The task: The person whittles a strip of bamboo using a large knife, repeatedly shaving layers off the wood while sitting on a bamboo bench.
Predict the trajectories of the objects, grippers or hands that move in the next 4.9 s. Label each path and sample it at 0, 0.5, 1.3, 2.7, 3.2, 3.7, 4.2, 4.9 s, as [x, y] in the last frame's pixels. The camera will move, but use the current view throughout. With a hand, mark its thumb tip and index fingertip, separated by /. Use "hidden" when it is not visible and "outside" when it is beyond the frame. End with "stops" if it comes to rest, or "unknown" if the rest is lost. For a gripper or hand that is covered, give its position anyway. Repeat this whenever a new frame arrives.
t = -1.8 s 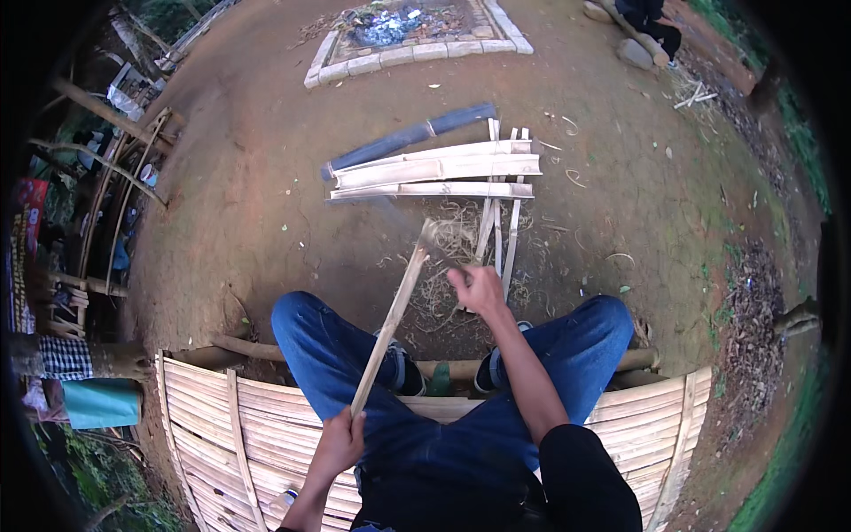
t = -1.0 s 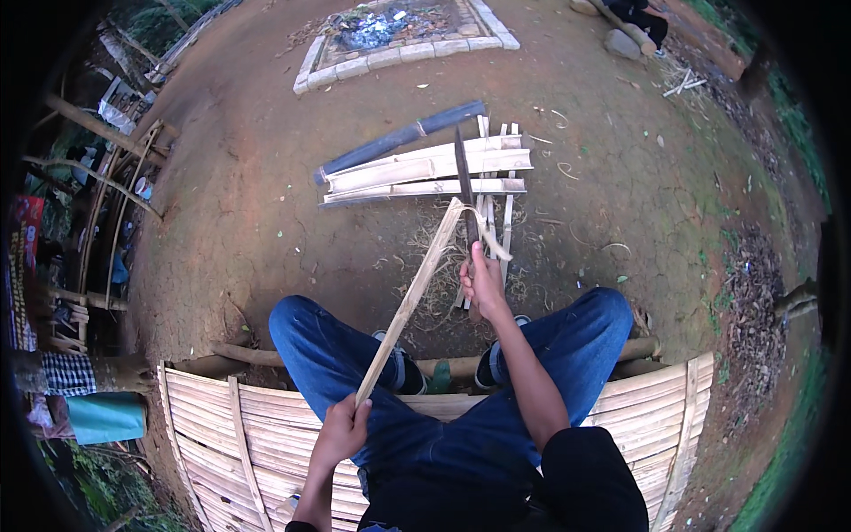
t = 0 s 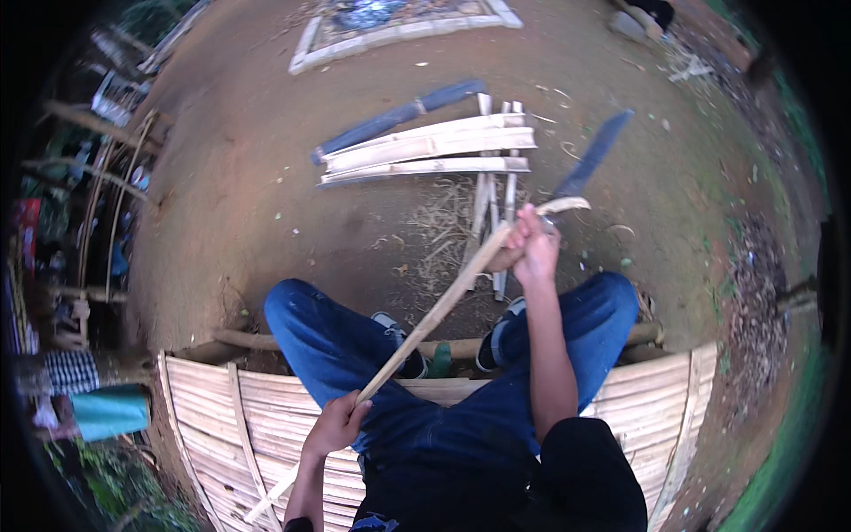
long bamboo strip: [404, 350] [322, 397] [365, 309] [388, 291] [386, 288] [367, 307] [369, 304] [364, 297]
large knife with wooden handle: [569, 189] [650, 217] [454, 191] [436, 193] [336, 314] [356, 255] [328, 345] [336, 312]
left hand: [369, 403]/[361, 413] [320, 420]/[324, 426] [353, 376]/[352, 386] [383, 324]/[385, 346] [373, 339]/[375, 360] [358, 345]/[353, 363] [354, 349]/[354, 368] [355, 350]/[354, 371]
right hand: [528, 206]/[520, 214] [622, 201]/[615, 207] [457, 255]/[466, 250] [440, 260]/[451, 268] [402, 326]/[428, 304] [410, 298]/[436, 296] [387, 329]/[416, 312] [398, 300]/[423, 293]

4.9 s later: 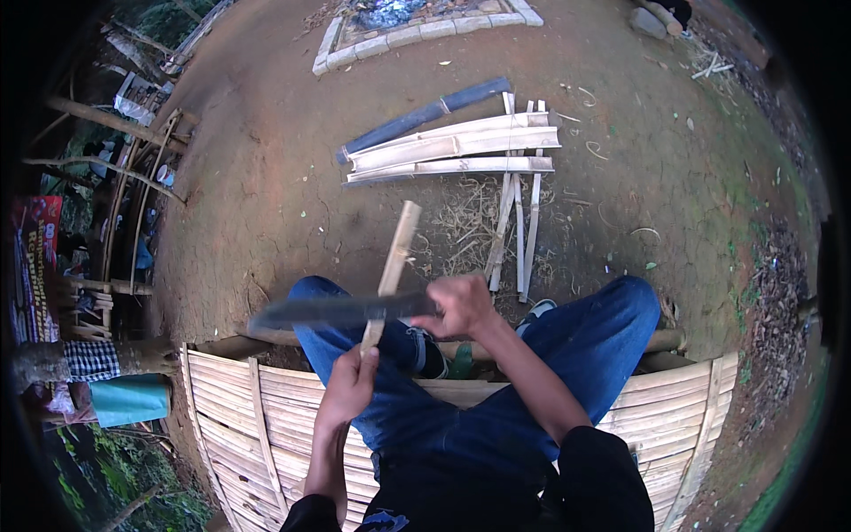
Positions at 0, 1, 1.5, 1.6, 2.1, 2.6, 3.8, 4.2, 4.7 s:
long bamboo strip: [384, 295] [383, 314] [382, 346] [399, 359] [377, 331] [411, 341] [361, 343] [273, 275] [98, 263]
large knife with wooden handle: [356, 310] [356, 308] [438, 204] [468, 202] [473, 213] [478, 205] [515, 189] stops
left hand: [374, 348]/[373, 368] [374, 361]/[376, 379] [378, 388]/[380, 406] [384, 391]/[381, 409] [374, 363]/[375, 382] [405, 362]/[405, 371] [367, 340]/[360, 347] [275, 297]/[265, 302] [111, 272]/[121, 262]
right hand: [418, 299]/[443, 292] [415, 310]/[446, 298] [455, 237]/[470, 255] [482, 231]/[492, 251] [463, 243]/[469, 269] [453, 261]/[461, 264] [490, 232]/[499, 245] stops

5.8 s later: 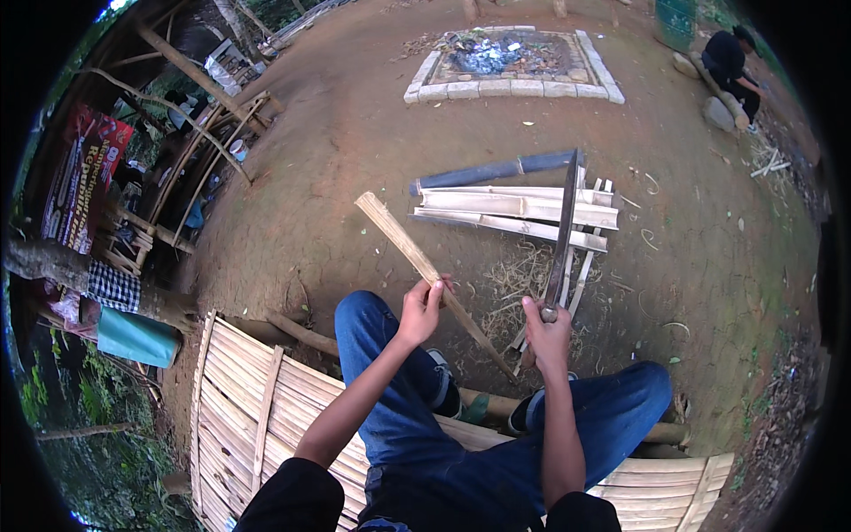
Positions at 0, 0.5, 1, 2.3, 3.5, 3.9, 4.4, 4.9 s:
long bamboo strip: [432, 278] [414, 283] [357, 250] [407, 279] [387, 294] [387, 300] [392, 306] [397, 311]
large knife with wooden handle: [561, 253] [538, 255] [533, 250] [346, 261] [374, 299] [406, 304] [385, 305] [384, 310]
left hand: [438, 283]/[448, 279] [362, 239]/[385, 236] [289, 214]/[297, 199] [363, 286]/[360, 277] [320, 295]/[313, 295] [291, 301]/[300, 306] [283, 308]/[308, 329] [286, 314]/[312, 334]
right hand: [526, 299]/[532, 314] [510, 305]/[516, 321] [507, 309]/[515, 324] [393, 353]/[406, 359] [401, 355]/[403, 383] [416, 349]/[422, 376] [405, 358]/[408, 384] [402, 361]/[411, 379]

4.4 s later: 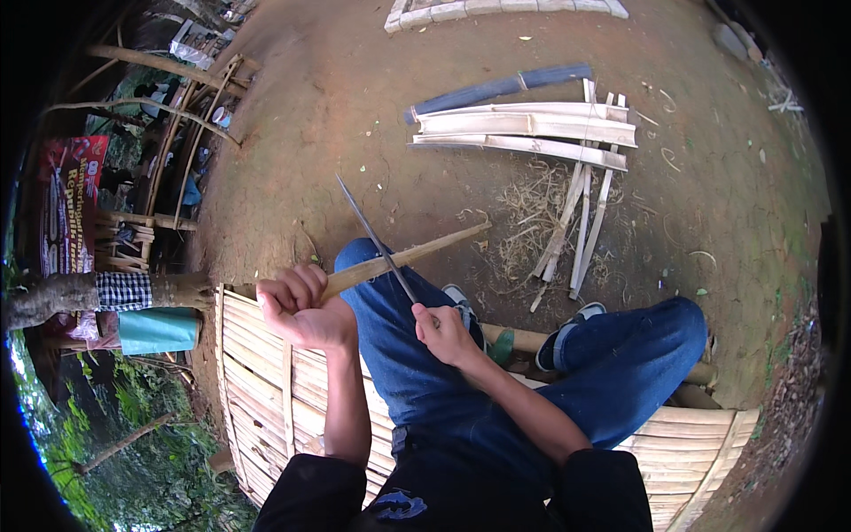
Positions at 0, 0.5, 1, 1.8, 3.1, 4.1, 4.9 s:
long bamboo strip: [386, 263] [392, 269] [390, 279] [390, 275] [411, 274] [395, 282] [413, 276]
large knife with wooden handle: [386, 253] [384, 260] [367, 276] [396, 256] [421, 239] [413, 251] [446, 243]
left hand: [256, 292]/[292, 308] [260, 300]/[296, 313] [268, 314]/[301, 319] [273, 311]/[300, 305] [302, 312]/[336, 306] [285, 315]/[314, 313] [301, 313]/[331, 312]
right hand: [415, 311]/[423, 338] [411, 317]/[425, 334] [401, 327]/[416, 339] [419, 309]/[430, 331] [439, 288]/[442, 315] [433, 293]/[442, 319] [445, 293]/[449, 309]

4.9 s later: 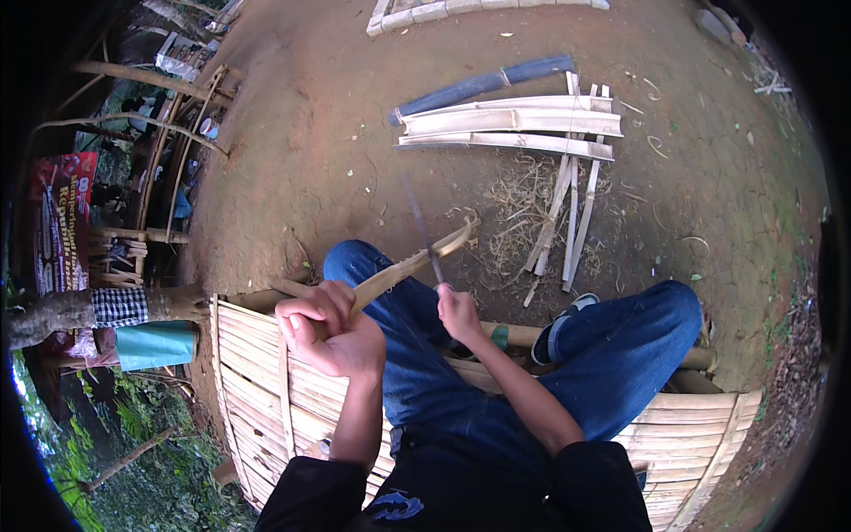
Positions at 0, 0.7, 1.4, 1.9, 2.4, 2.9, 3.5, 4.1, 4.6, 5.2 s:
long bamboo strip: [388, 277] [375, 276] [383, 275] [385, 264] [385, 262] [378, 260] [373, 260] [370, 241] stops
large knife with wooden handle: [428, 245] [390, 253] [434, 252] [438, 243] [456, 256] [395, 258] [348, 257] [365, 242] [387, 243] [431, 244]
left hand: [284, 319]/[313, 316] [269, 317]/[297, 314] [274, 315]/[303, 314] [266, 307]/[293, 309] [253, 309]/[283, 306] [252, 303]/[277, 308] [234, 310]/[260, 313] [210, 285]/[228, 292] [208, 282]/[222, 286] [205, 278]/[222, 283]
right hand: [430, 294]/[436, 310] [419, 299]/[428, 315] [441, 287]/[449, 300] [447, 276]/[454, 295] [461, 275]/[467, 295] [421, 291]/[425, 300] [385, 295]/[396, 306] [392, 272]/[400, 285] [404, 266]/[412, 282] [435, 264]/[442, 288]

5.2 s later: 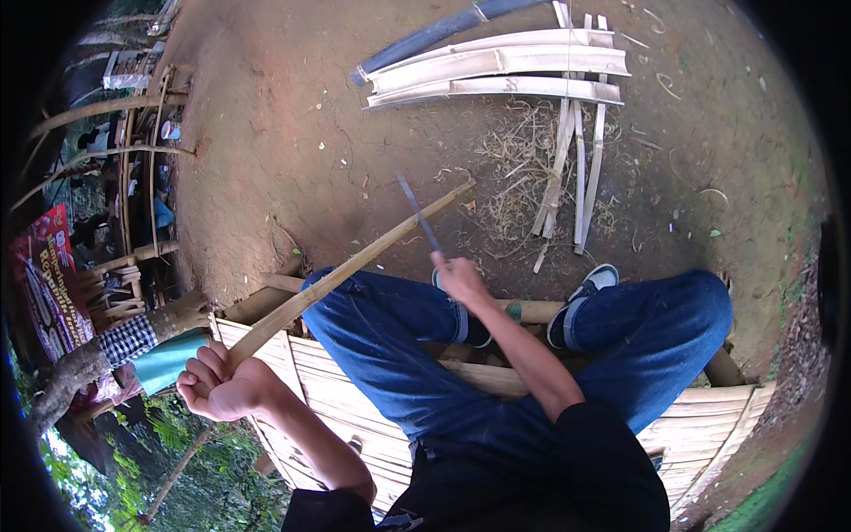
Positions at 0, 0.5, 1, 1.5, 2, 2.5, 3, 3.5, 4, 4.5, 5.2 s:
long bamboo strip: [343, 271] [334, 265] [337, 272] [336, 282] [336, 286] [342, 284] [337, 283] [342, 295] [346, 304] [348, 301] [336, 302]
large knife with wooden handle: [427, 229] [432, 235] [356, 248] [311, 290] [320, 280] [336, 261] [344, 256] [388, 228] [429, 231] [387, 264] [478, 212]
left hand: [177, 381]/[195, 382] [173, 366]/[184, 364] [171, 394]/[198, 380] [183, 392]/[212, 387] [184, 394]/[213, 385] [189, 399]/[219, 393] [183, 390]/[209, 382] [194, 406]/[218, 388] [206, 412]/[238, 403] [210, 397]/[241, 389] [192, 390]/[224, 383]
right hand: [434, 255]/[446, 277] [433, 269]/[444, 280] [396, 281]/[408, 286] [368, 308]/[388, 303] [371, 313]/[391, 310] [380, 299]/[400, 303] [380, 299]/[399, 299] [411, 272]/[429, 282] [449, 255]/[468, 266] [418, 279]/[428, 274] [481, 224]/[482, 258]

